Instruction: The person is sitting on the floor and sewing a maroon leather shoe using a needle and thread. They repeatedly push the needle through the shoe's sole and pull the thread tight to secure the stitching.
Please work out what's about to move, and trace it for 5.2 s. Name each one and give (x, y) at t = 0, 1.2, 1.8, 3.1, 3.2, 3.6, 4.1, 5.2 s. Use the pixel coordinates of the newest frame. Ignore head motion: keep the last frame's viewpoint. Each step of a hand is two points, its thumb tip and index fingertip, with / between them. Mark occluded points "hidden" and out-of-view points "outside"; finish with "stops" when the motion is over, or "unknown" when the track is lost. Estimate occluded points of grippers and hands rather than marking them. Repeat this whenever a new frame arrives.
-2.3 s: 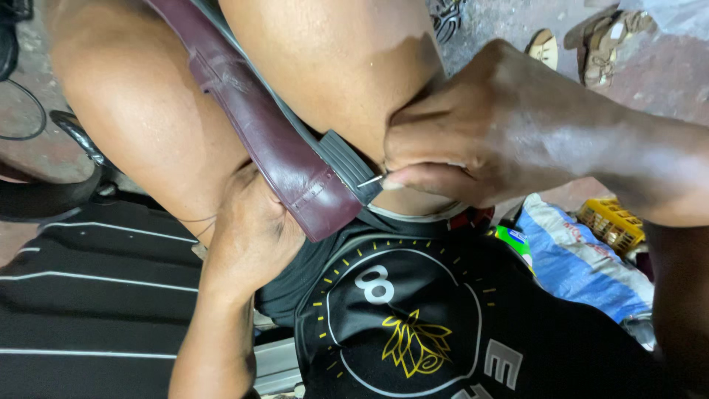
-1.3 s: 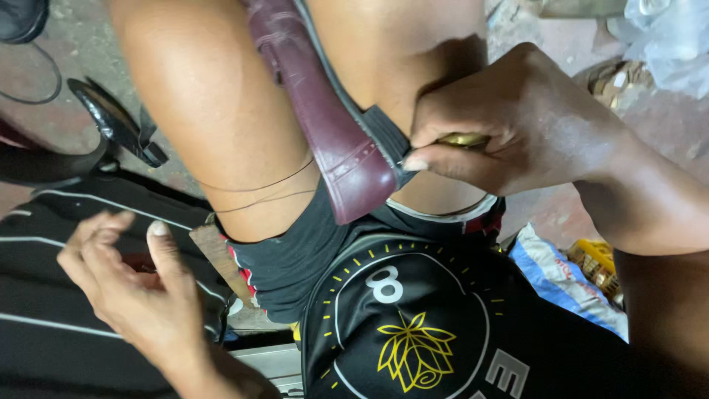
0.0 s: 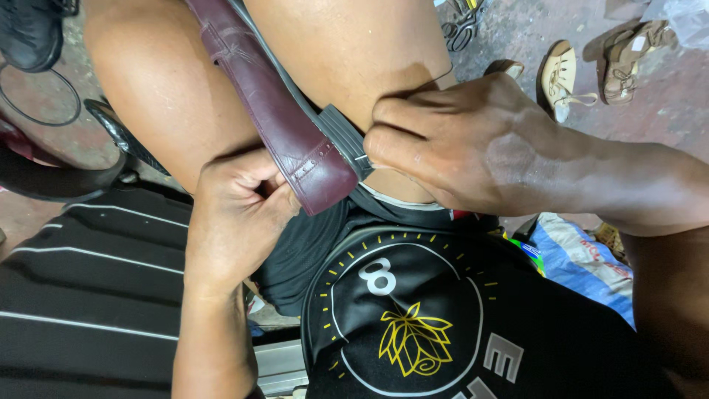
maroon leather loafer: (260, 91) (245, 77) (245, 77) (245, 77) (245, 77) (245, 77) (259, 84) (282, 101)
stitching awl with yellowish handle: (366, 157) (387, 157) (401, 187) (431, 144) (408, 169) (379, 185) (371, 150) (422, 180)
dark sewing thread: (441, 75) (364, 159) (438, 79) (373, 128) (366, 133) (386, 103) (397, 73) (210, 178)
left hand: (314, 178)/(318, 173) (372, 191)/(348, 174) (328, 231)/(314, 218) (366, 206)/(241, 85) (370, 198)/(241, 82) (341, 252)/(238, 159) (303, 180)/(248, 125) (361, 184)/(325, 155)
right hand: (412, 161)/(383, 145) (395, 164)/(468, 127) (365, 217)/(349, 142) (454, 137)/(426, 124) (424, 155)/(403, 143) (397, 173)/(365, 137) (339, 194)/(320, 110) (380, 218)/(366, 151)

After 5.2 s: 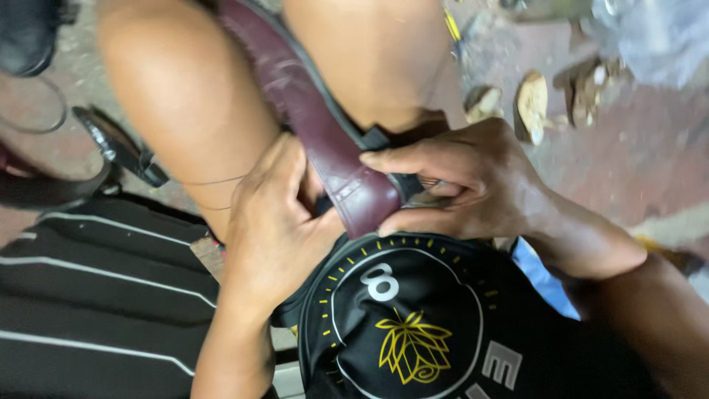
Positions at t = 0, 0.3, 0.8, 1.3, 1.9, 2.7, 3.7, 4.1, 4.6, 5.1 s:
maroon leather loafer: (301, 105) (304, 102) (307, 96) (300, 100) (293, 106) (267, 97) (284, 97) (297, 109) (292, 108) (314, 107)
stitching awl with yellowish handle: (427, 186) (418, 177) (421, 161) (486, 136) (425, 151) (388, 176) (394, 173) (403, 179) (416, 164) (436, 142)
dark sewing thread: (216, 181) (234, 176) (223, 174) (434, 165) (436, 91) (436, 106) (436, 106) (436, 106) (426, 82) (217, 225)
left hand: (366, 189)/(331, 160) (356, 199)/(349, 183) (334, 175)/(313, 204) (356, 190)/(346, 170) (357, 201)/(337, 180) (347, 180)/(330, 164) (345, 176)/(333, 164) (349, 186)/(338, 170) (290, 203)/(274, 201) (325, 229)/(310, 193)
right hand: (384, 223)/(374, 157) (398, 230)/(379, 147) (397, 217)/(398, 126) (471, 151)/(473, 169) (396, 172)/(420, 188) (435, 181)/(409, 167) (446, 159)/(408, 167) (417, 172)/(422, 169) (406, 175)/(415, 168) (416, 159)/(425, 145)

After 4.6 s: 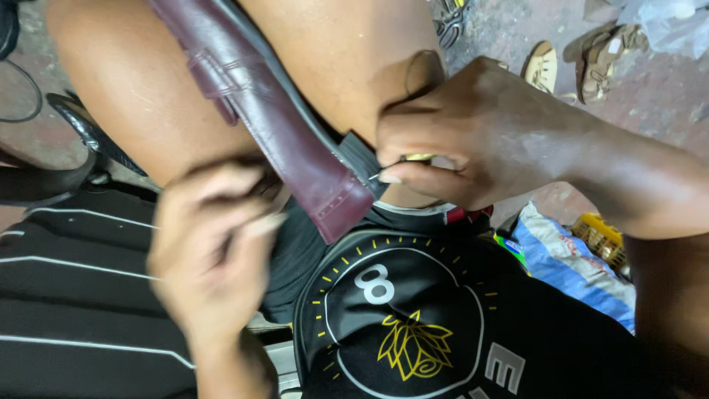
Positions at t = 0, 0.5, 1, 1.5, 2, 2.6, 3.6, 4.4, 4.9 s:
maroon leather loafer: (264, 105) (290, 103) (265, 109) (258, 105) (263, 106) (220, 108) stops
stitching awl with yellowish handle: (408, 160) (429, 135) (378, 163) (371, 171) (397, 152) (446, 138) (379, 189) (369, 204) (455, 184)
dark sewing thread: (415, 69) (197, 230) (195, 236) (425, 87) (418, 79) (374, 165) (356, 182) (439, 104) (303, 227)
left hand: (270, 207)/(253, 205) (314, 229)/(295, 192) (282, 187)/(297, 172) (309, 198)/(319, 199) (321, 200)/(312, 201) (351, 222)/(331, 218) (280, 237)/(254, 222) (283, 229)/(273, 236) (290, 244)/(266, 189)
right hand: (396, 172)/(406, 163) (407, 153)/(417, 138) (399, 157)/(395, 150) (406, 165)/(388, 164) (397, 175)/(445, 133) (404, 165)/(445, 129) (373, 215)/(380, 176) (356, 215)/(364, 184) (410, 216)/(420, 210)

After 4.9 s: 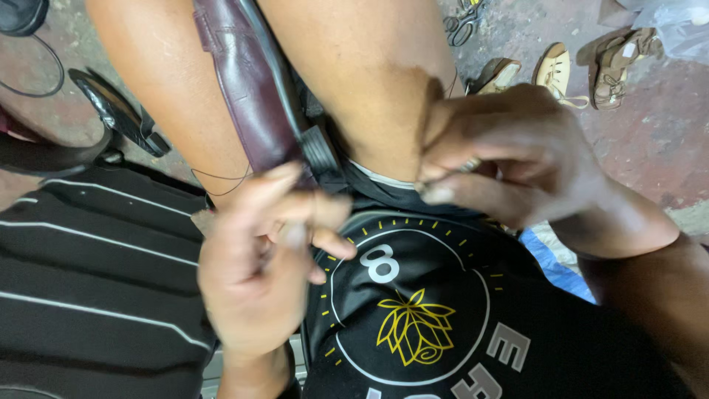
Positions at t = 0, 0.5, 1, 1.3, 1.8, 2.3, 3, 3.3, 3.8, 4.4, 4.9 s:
maroon leather loafer: (249, 72) (249, 72) (249, 72) (249, 72) (292, 65) (296, 64) (307, 69) (301, 68) (285, 71) (289, 75) (291, 87)
stitching awl with yellowish handle: (468, 165) (419, 172) (387, 176) (427, 156) (434, 152) (414, 161) (443, 135) (433, 147) (393, 165) (493, 111) (436, 104)
dark sewing thread: (316, 205) (354, 122) (371, 118) (382, 107) (419, 78) (421, 82) (449, 64) (440, 70) (445, 67) (426, 151) (459, 68)
left hand: (304, 218)/(284, 164) (387, 211)/(271, 115) (386, 202)/(248, 91) (262, 176)/(240, 148) (367, 158)/(343, 127) (268, 178)/(259, 230) (286, 166)/(261, 139) (363, 175)/(354, 141) (348, 167)/(338, 159) (355, 172)/(335, 145) (354, 188)/(345, 173)
right hand: (422, 195)/(432, 190) (403, 157)/(392, 144) (427, 162)/(392, 149) (403, 172)/(377, 126) (379, 206)/(373, 126) (370, 209)/(363, 139) (384, 198)/(386, 127) (387, 205)/(374, 131) (387, 216)/(372, 100) (445, 145)/(474, 145) (397, 123)/(424, 141)

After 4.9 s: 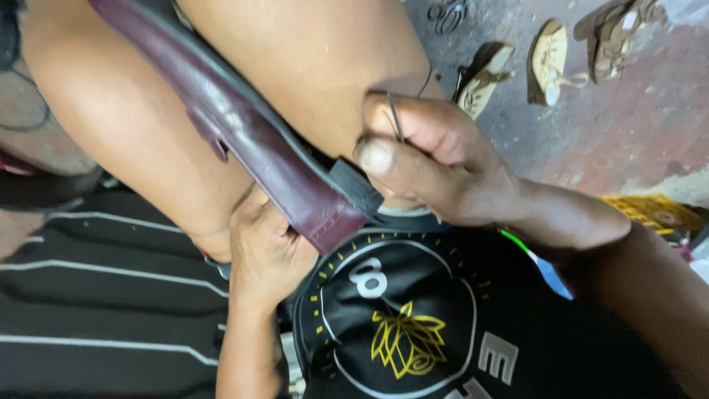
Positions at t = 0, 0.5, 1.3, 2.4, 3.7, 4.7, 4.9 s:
maroon leather loafer: (244, 131) (230, 125) (240, 133) (246, 141) (246, 137) (242, 133) (243, 132)
stitching awl with yellowish handle: (399, 135) (364, 199) (357, 190) hidden (356, 190) (381, 168) (409, 139)
dark sewing thread: (424, 86) (426, 113) (426, 113) (426, 113) hidden (190, 248) (383, 156)
left hand: (331, 214)/(320, 199) (303, 201)/(307, 199) (308, 193)/(307, 189) (322, 202)/(314, 192) (278, 212)/(290, 200) (305, 217)/(300, 218) (298, 217)/(294, 205)
right hand: (358, 160)/(391, 173) (406, 197)/(382, 179) (399, 211)/(380, 185) (347, 211)/(360, 187) (376, 191)/(384, 178) (385, 190)/(415, 153) (386, 182)/(442, 135)

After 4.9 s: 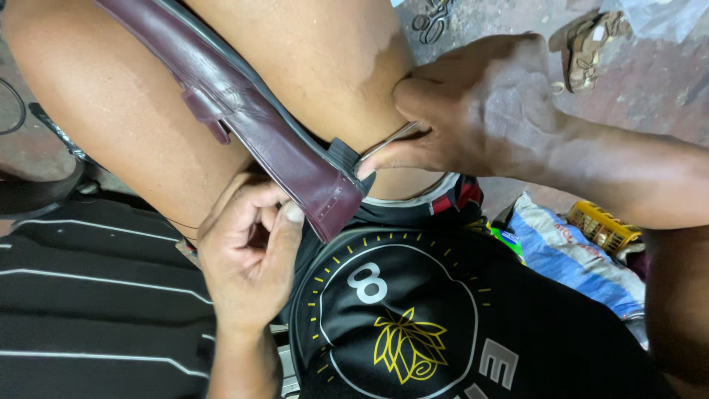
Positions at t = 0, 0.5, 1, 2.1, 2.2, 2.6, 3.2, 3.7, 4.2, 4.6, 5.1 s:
maroon leather loafer: (246, 111) (221, 110) (224, 109) (224, 109) (224, 109) (224, 109) (224, 109) (276, 91) (224, 145) (236, 130) (243, 121)
stitching awl with yellowish handle: (408, 129) (428, 126) (382, 163) (356, 200) (351, 200) (377, 169) (403, 139) (415, 89) (384, 140) (354, 191) (370, 162)
dark sewing thread: (382, 144) (372, 162) (359, 169) (302, 224) (299, 226) (332, 163) (368, 94) (291, 153) (199, 225) (260, 235) (321, 131)
left hand: (297, 203)/(293, 190) (318, 211)/(237, 188) (348, 182)/(332, 173) (350, 219)/(278, 139) (351, 220)/(256, 144) (373, 231)/(256, 154) (371, 214)/(245, 119) (315, 172)/(287, 156) (303, 218)/(289, 226) (226, 228)/(228, 275) (260, 222)/(244, 210)
right hand: (385, 171)/(440, 125) (406, 151)/(439, 123) (387, 174)/(425, 141) (334, 228)/(352, 203) (330, 231)/(347, 203) (374, 147)/(364, 129) (417, 140)/(391, 112) (407, 149)/(388, 82) (342, 254)/(305, 173) (321, 244)/(299, 174) (347, 233)/(319, 151)

